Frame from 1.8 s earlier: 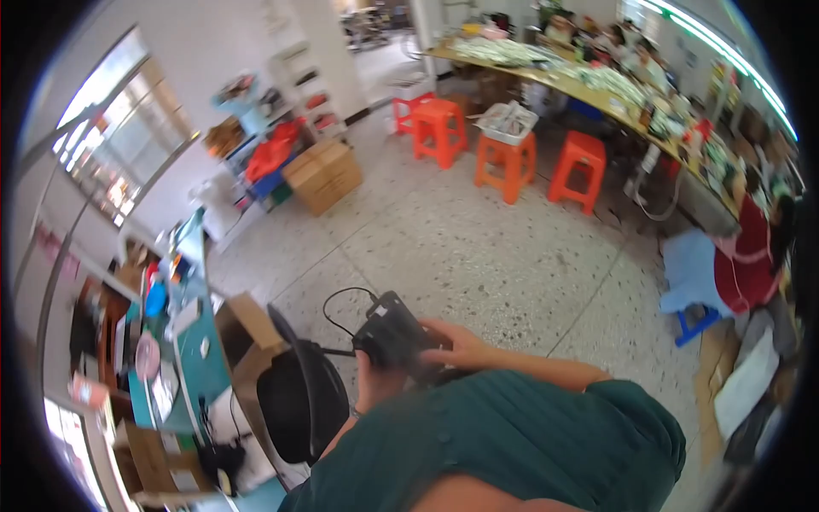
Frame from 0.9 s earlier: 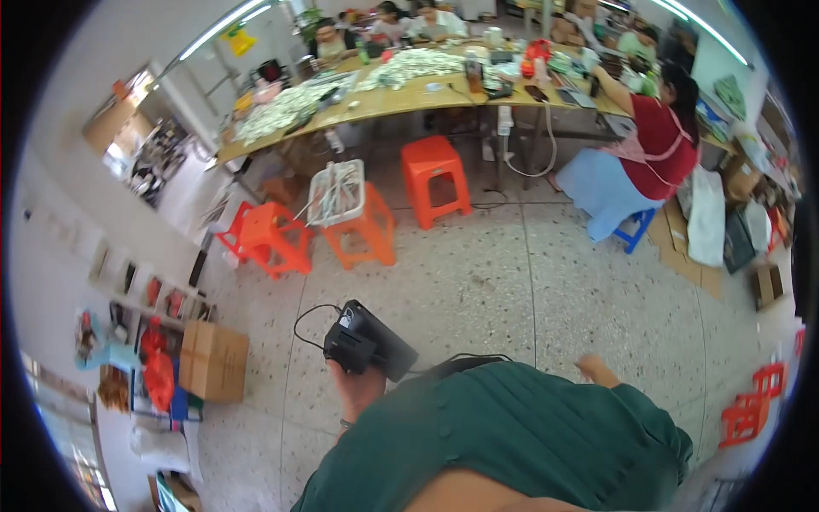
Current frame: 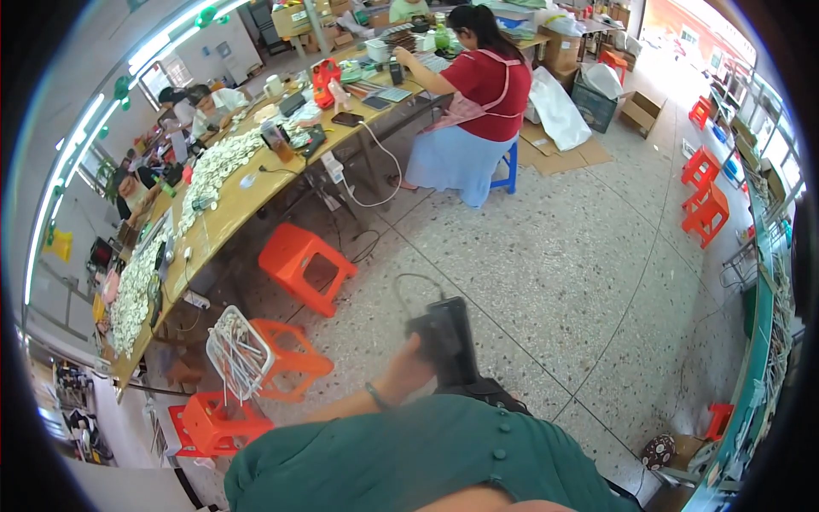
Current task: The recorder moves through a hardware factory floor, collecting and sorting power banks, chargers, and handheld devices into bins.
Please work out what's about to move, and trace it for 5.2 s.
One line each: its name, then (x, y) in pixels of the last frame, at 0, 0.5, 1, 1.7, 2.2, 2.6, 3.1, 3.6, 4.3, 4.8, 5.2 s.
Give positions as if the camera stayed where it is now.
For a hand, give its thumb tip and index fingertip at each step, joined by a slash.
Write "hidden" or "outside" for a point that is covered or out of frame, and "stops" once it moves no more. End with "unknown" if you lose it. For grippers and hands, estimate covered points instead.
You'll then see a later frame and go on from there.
black handheld device with battery pack and cable: (444, 339) (570, 324) (510, 221) (443, 131) (400, 109) (360, 89) (336, 93) (323, 124) (328, 114) (331, 116) (330, 130)
black power bank: hidden hidden hidden hidden hidden hidden hidden hidden (374, 67) (356, 64) (350, 47)
left hand: (410, 336)/(441, 325) (552, 307)/(571, 309) unknown

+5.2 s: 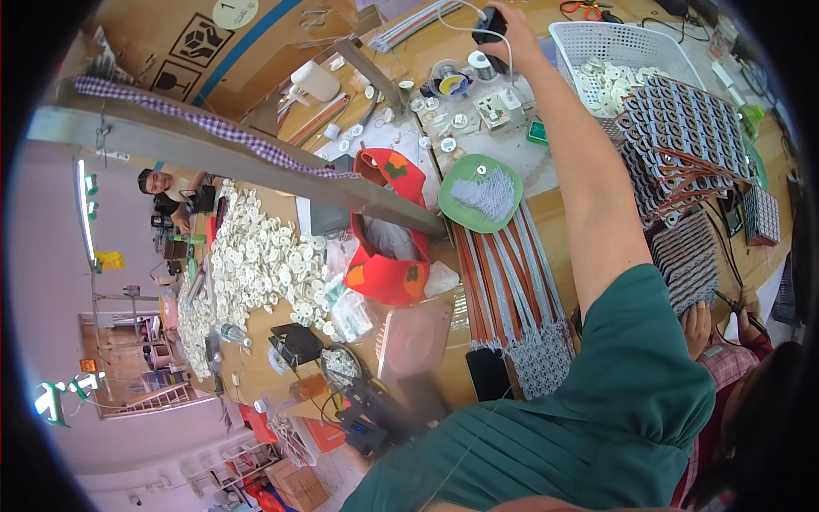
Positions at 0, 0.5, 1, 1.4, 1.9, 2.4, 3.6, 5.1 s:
black handheld device with battery pack and cable: (374, 420) (376, 417) (378, 410) (395, 411) (392, 425) (393, 427) (400, 427) (397, 421)
black power bank: (493, 38) (458, 157) (538, 167) (559, 185) (549, 192) (544, 217) (514, 237) (512, 229)
left hand: (345, 443)/(355, 424) (347, 446)/(356, 419) (347, 441)/(352, 420) (357, 436)/(365, 418) (361, 447)/(367, 424) (362, 445)/(370, 421) (365, 447)/(372, 420) (362, 438)/(373, 413)
right hand: (483, 41)/(489, 6) (483, 159)/(435, 155) (553, 188)/(515, 179) (568, 212)/(540, 217) (545, 219)/(530, 222) (556, 237)/(521, 236) (479, 269)/(459, 248) (522, 223)/(554, 209)

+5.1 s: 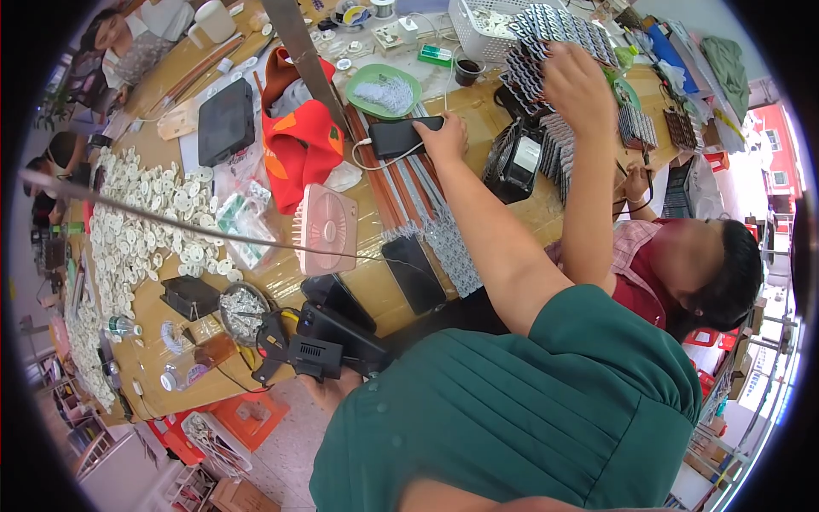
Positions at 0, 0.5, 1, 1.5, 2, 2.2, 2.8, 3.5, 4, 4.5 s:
black handheld device with battery pack and cable: (328, 344) (326, 345) (324, 346) (321, 349) (320, 348) (319, 351) (318, 356) (321, 355) (325, 353) (329, 367)
black power bank: (404, 137) (401, 137) (393, 140) (394, 140) (394, 140) (382, 143) (413, 139) stops
white charger with cable: (408, 24) (408, 24) (408, 24) (408, 24) (408, 24) (408, 24) (408, 24) (408, 24) (408, 24) outside
left hand: (297, 377)/(298, 345) (296, 379)/(296, 351) (296, 381)/(293, 349) (294, 385)/(293, 351) (293, 384)/(293, 349) (291, 385)/(295, 346) (291, 391)/(291, 353) (294, 388)/(293, 353) (300, 388)/(297, 352) (312, 403)/(311, 371)
right hand: (417, 124)/(445, 113) (419, 126)/(441, 115) (414, 128)/(437, 117) (414, 125)/(437, 120) (424, 141)/(431, 127) (406, 147)/(404, 134) (353, 133)/(355, 129) (356, 154)/(355, 148) (400, 45)/(410, 44) outside

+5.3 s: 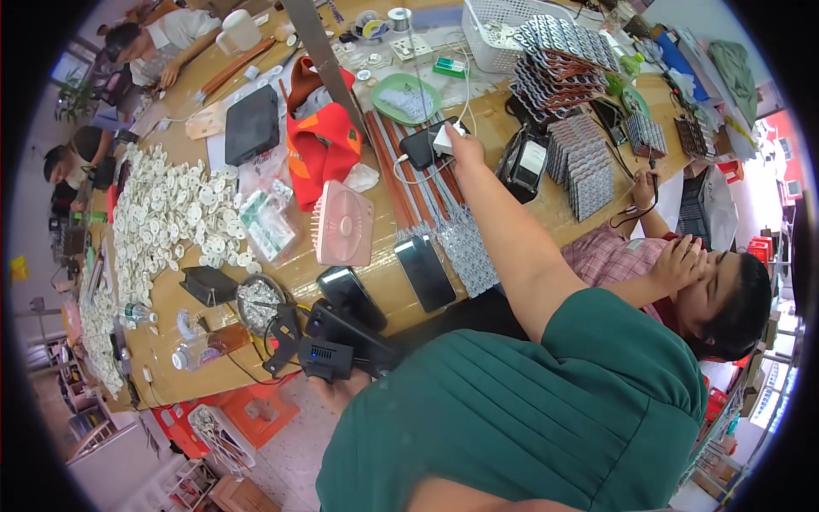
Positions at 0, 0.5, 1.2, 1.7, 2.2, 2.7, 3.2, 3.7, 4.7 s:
black handheld device with battery pack and cable: (339, 347) (334, 344) (336, 338) (326, 345) (321, 343) (325, 347) (331, 346) stops
black power bank: (429, 145) (430, 144) (422, 140) (432, 139) (437, 105) (421, 29) (405, 38) (387, 34) (388, 136)
white charger with cable: (445, 138) (451, 134) (443, 130) (450, 127) (453, 95) (435, 6) hidden hidden (393, 118)
left hand: (308, 383)/(306, 349) (309, 382)/(311, 343) (306, 369)/(309, 336) (298, 380)/(298, 342) (291, 379)/(291, 339) (298, 385)/(300, 346) stops
right hand: (444, 124)/(447, 132) (449, 114)/(451, 122) (445, 109)/(448, 115) (454, 111)/(454, 115) (462, 75)/(458, 76) outside outside outside (391, 95)/(405, 94)

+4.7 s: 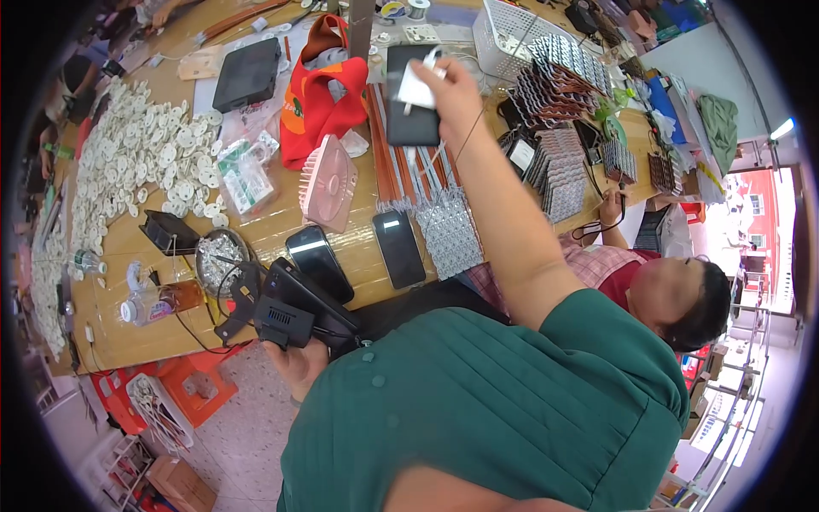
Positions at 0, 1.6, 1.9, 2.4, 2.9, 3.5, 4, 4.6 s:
black handheld device with battery pack and cable: (298, 310) (301, 318) (302, 313) (302, 308) (292, 326) (290, 314) (291, 316) (293, 309)
black power bank: (412, 97) (388, 157) stops
white charger with cable: (417, 84) hidden (364, 154) stops
left hand: (261, 344)/(265, 308) (272, 349)/(272, 318) (276, 347)/(276, 318) (274, 342)/(275, 306) (267, 366)/(268, 328) (262, 349)/(266, 312) (267, 352)/(269, 317) (267, 346)/(269, 309)
right hand: (413, 66)/(425, 69) (482, 56)/(499, 66) (470, 38)/(478, 43) (426, 44)/(431, 47) (429, 94)/(431, 96) (429, 81)/(428, 83) (441, 76)/(453, 71) (416, 35)/(425, 22)

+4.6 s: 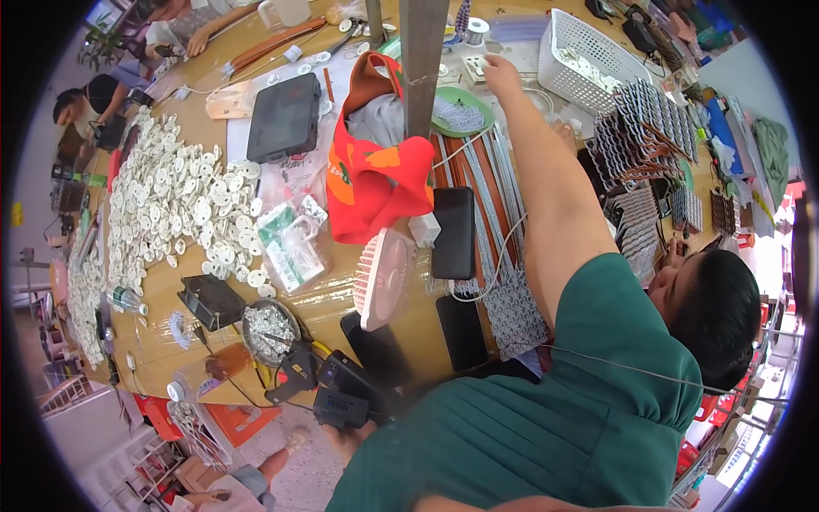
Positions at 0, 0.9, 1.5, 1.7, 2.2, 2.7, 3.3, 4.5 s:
black handheld device with battery pack and cable: (349, 396) (348, 390) (349, 398) (349, 410) (353, 411) (340, 414) (339, 425) (389, 428)
black power bank: (453, 233) (453, 233) (453, 233) (453, 233) (453, 233) (451, 232) (447, 237) (691, 461)
white charger with cable: (424, 229) (424, 229) (424, 229) (424, 229) (424, 229) (425, 218) (425, 221) (694, 495)
left hand: (323, 434)/(323, 392) (318, 422)/(351, 375) (323, 446)/(329, 404) (325, 453)/(329, 414) (323, 452)/(327, 412) (311, 454)/(312, 413) (317, 465)/(319, 423) (339, 465)/(355, 412)
right hand: (477, 66)/(485, 50) (504, 96)/(518, 102) (497, 111)/(509, 113) (496, 107)/(502, 106) (523, 74)/(519, 79) (433, 209)/(474, 200) (426, 218)/(456, 190) (692, 493)/(728, 440)

